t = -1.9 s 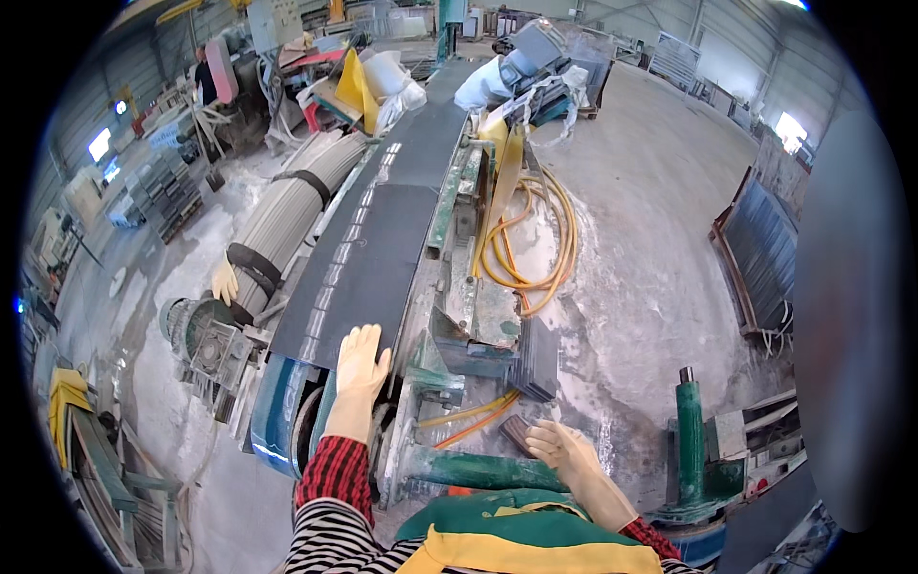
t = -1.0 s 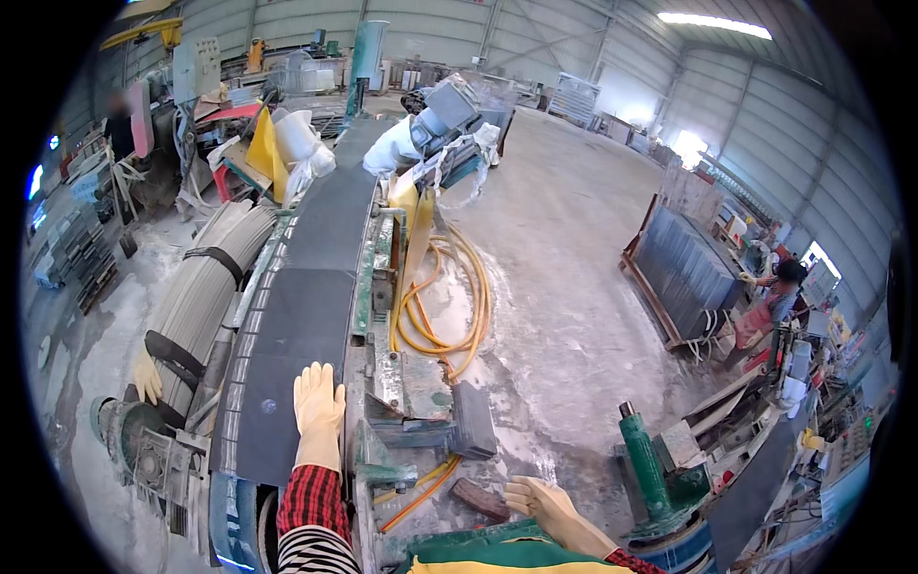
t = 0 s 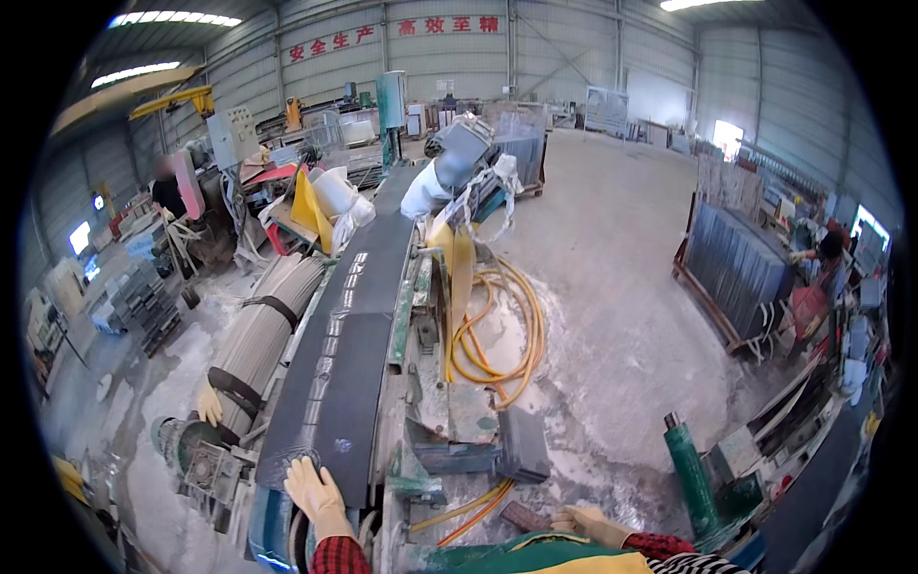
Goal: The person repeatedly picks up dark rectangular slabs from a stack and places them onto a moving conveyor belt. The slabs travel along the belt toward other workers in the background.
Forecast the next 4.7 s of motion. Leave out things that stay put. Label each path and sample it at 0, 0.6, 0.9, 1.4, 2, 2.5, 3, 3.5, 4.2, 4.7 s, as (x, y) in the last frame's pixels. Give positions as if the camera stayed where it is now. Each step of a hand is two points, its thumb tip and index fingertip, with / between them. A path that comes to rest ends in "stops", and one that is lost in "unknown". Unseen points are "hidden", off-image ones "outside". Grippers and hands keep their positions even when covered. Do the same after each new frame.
left hand: (331, 466)/(314, 452) (330, 472)/(312, 459) (329, 475)/(311, 462) (329, 478)/(312, 465) (328, 483)/(310, 469) (326, 487)/(308, 474) (326, 491)/(308, 477) (324, 496)/(307, 482) (323, 502)/(305, 487) (321, 506)/(304, 491)

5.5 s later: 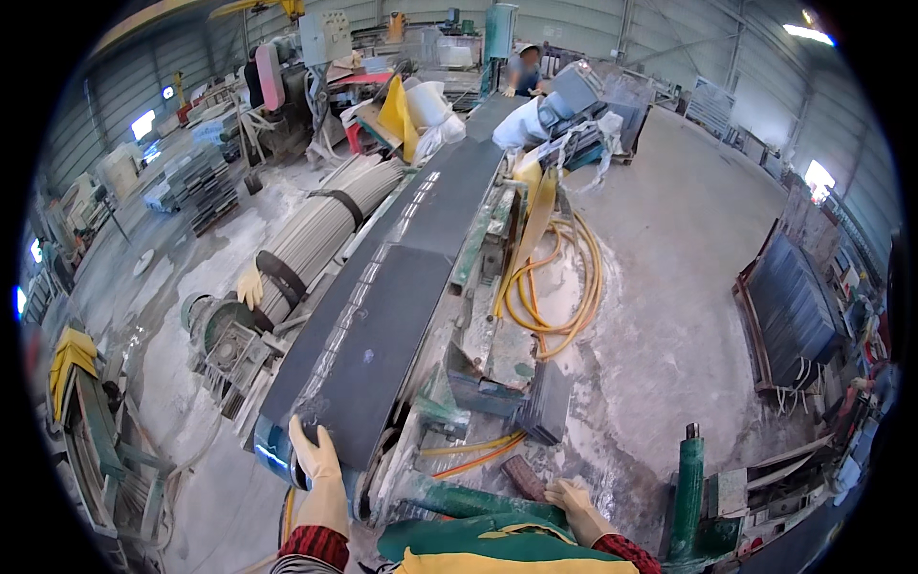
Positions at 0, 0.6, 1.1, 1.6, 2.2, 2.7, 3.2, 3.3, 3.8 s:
dark gray square slab: (341, 380) (334, 389) (331, 381) (506, 452) outside outside outside outside outside
left hand: (317, 430)/(299, 419) (296, 424)/(284, 419) (297, 398)/(302, 385) (341, 449)/(371, 412) (687, 557)/(679, 545) outside outside outside (717, 544)/(712, 539)
right hand: (559, 481)/(555, 481) (574, 483)/(571, 484) (571, 476)/(565, 474) (556, 482)/(530, 459) outside outside outside outside outside

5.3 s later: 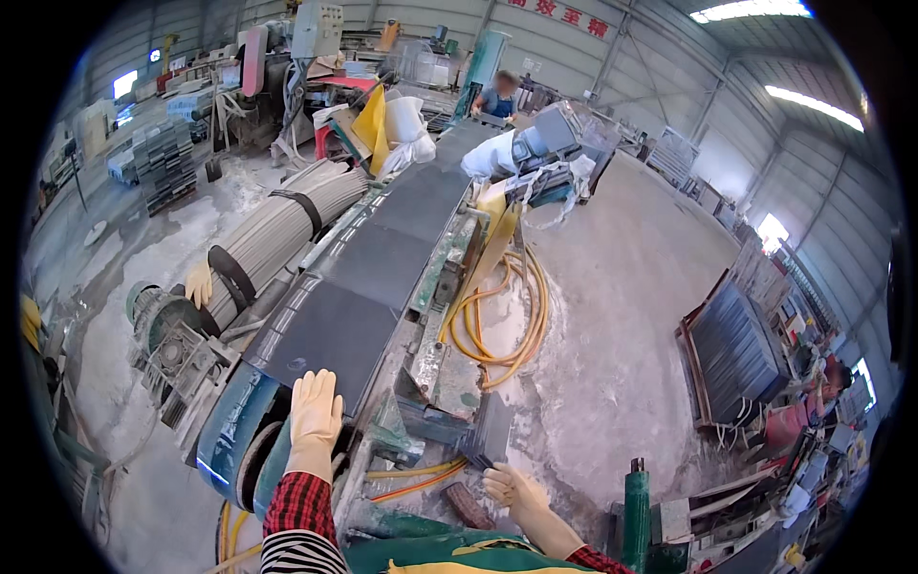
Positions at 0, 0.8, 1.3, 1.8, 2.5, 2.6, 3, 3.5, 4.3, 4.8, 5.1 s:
right hand: (503, 468)/(506, 474) (517, 509)/(503, 513) (522, 504)/(510, 506) (521, 508)/(520, 514) (516, 510)/(524, 516) (516, 509)/(524, 516) (520, 504)/(508, 506) (512, 509)/(520, 515) stops

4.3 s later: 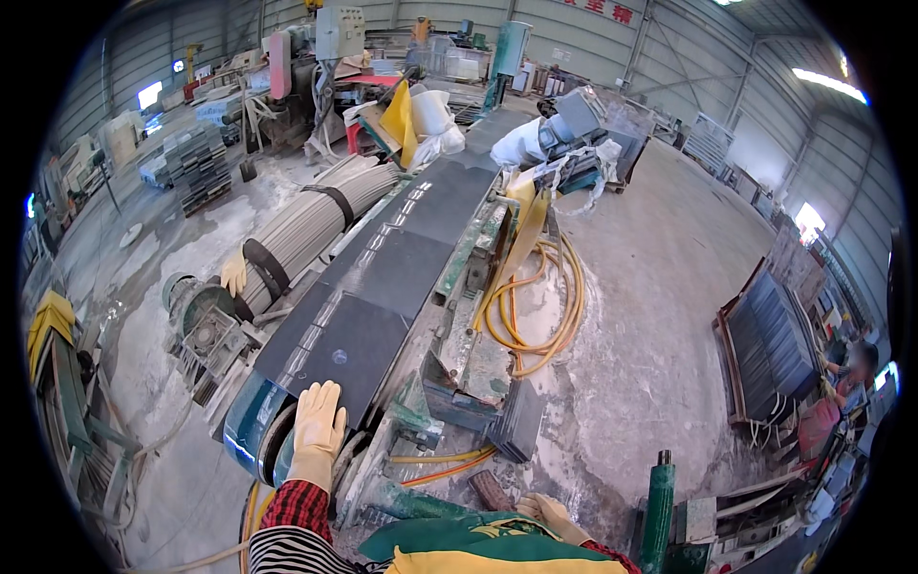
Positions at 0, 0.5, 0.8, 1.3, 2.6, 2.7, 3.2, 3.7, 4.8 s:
right hand: (530, 496)/(540, 503) (531, 495)/(538, 502) (531, 496)/(540, 503) (531, 496)/(539, 503) (530, 497)/(538, 503) (530, 497)/(538, 503) (530, 497)/(536, 502) (532, 497)/(522, 499) (530, 498)/(540, 504)

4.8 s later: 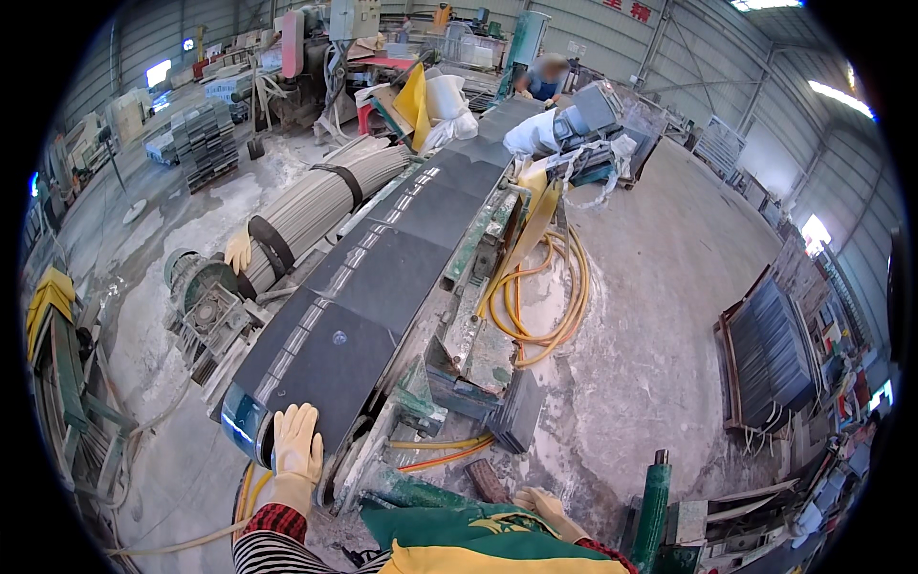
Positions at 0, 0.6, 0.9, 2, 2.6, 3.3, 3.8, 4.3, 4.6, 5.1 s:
dark gray square slab: (320, 363) (320, 363) (320, 363) (324, 389) (326, 402) (334, 411) outside outside outside outside
left hand: (317, 437)/(313, 413) (314, 444)/(308, 418) (312, 448)/(306, 422) (263, 434)/(270, 437) (248, 416)/(270, 416) (238, 409)/(264, 384) (445, 487)/(472, 478) outside outside outside
right hand: (527, 490)/(537, 496) (526, 494)/(522, 490) (525, 493)/(519, 489) (525, 492)/(521, 488) (530, 488)/(526, 484) (541, 501)/(534, 494) (563, 523)/(531, 503) outside outside outside

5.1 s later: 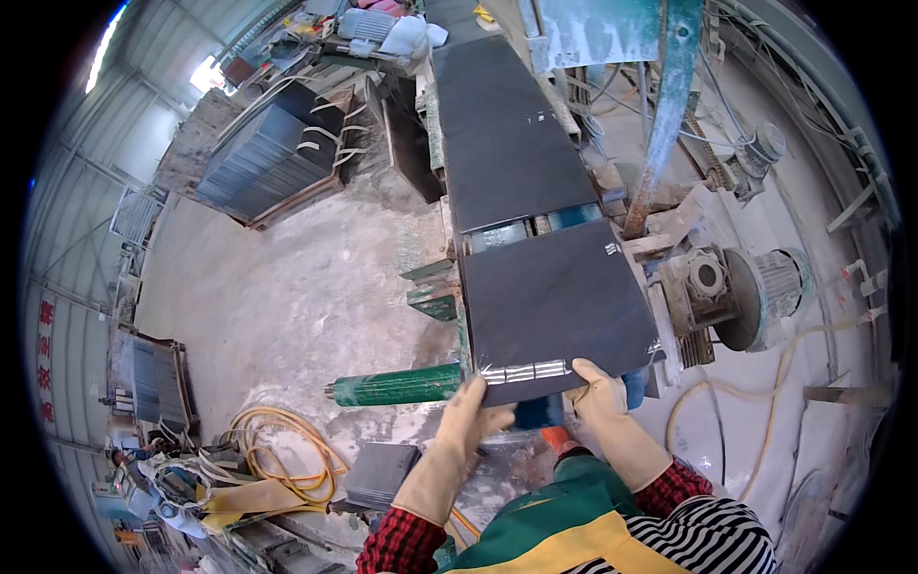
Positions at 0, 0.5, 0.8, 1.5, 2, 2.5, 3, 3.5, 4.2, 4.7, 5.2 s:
dark gray square slab: (558, 307) (544, 281) (541, 279) (529, 296) hidden hidden hidden hidden hidden hidden hidden
left hand: (482, 380)/(493, 373) (478, 358)/(491, 358) (479, 354)/(489, 356) (373, 522)/(376, 514) outside outside outside outside outside unknown
right hand: (576, 362)/(582, 352) (565, 337)/(569, 323) (566, 332)/(553, 345) (484, 341)/(461, 345) (358, 528)/(360, 529) (374, 548)/(382, 548) (396, 491)/(403, 495) (411, 523)/(413, 523) (415, 512)/(417, 513) (420, 508)/(428, 514) (423, 507)/(433, 509)

